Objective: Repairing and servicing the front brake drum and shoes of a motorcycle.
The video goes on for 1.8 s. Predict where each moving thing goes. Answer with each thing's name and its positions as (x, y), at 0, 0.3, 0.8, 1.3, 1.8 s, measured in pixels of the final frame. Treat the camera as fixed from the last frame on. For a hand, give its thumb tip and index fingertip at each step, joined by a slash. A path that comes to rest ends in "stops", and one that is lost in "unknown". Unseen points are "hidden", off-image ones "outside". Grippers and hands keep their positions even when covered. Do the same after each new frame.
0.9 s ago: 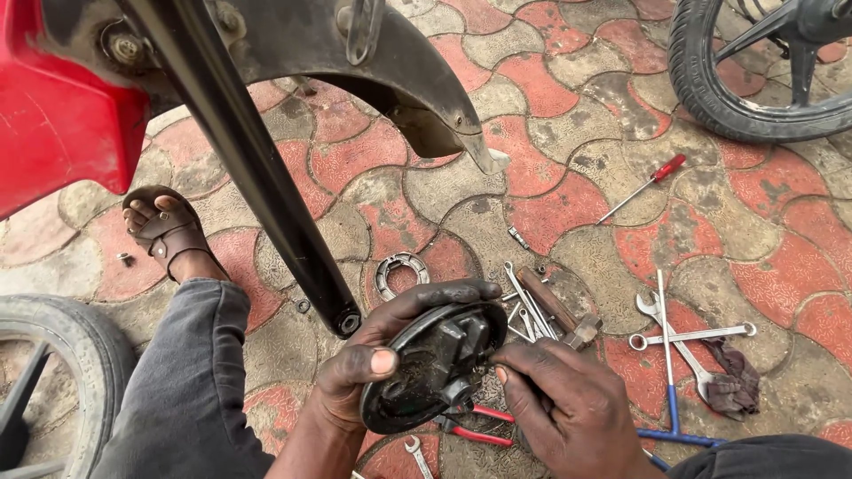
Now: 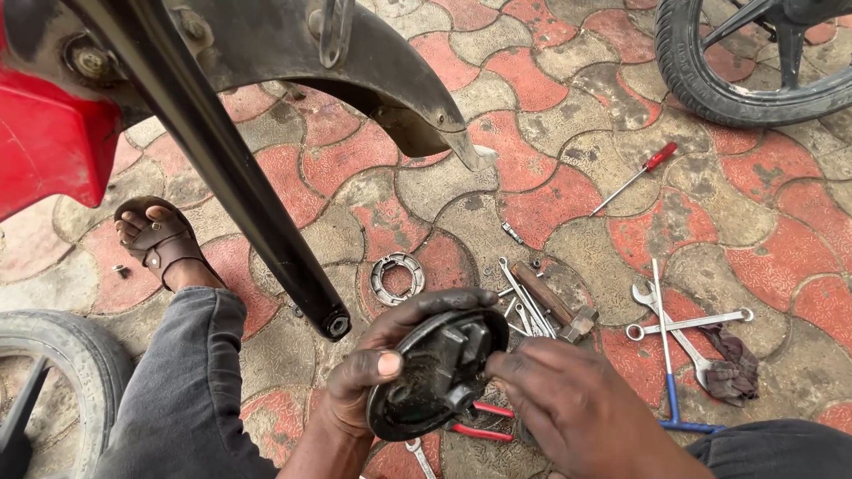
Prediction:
round black brake backing plate: (437, 374) (446, 378) (440, 353) (442, 363) (425, 350)
left hand: (384, 357)/(467, 296) (399, 376)/(478, 311) (401, 349)/(455, 284) (386, 354)/(455, 292) (359, 322)/(434, 270)
right hand: (504, 393)/(495, 363) (505, 390)/(500, 376) (492, 371)/(483, 352) (514, 380)/(494, 346) (525, 357)/(514, 333)

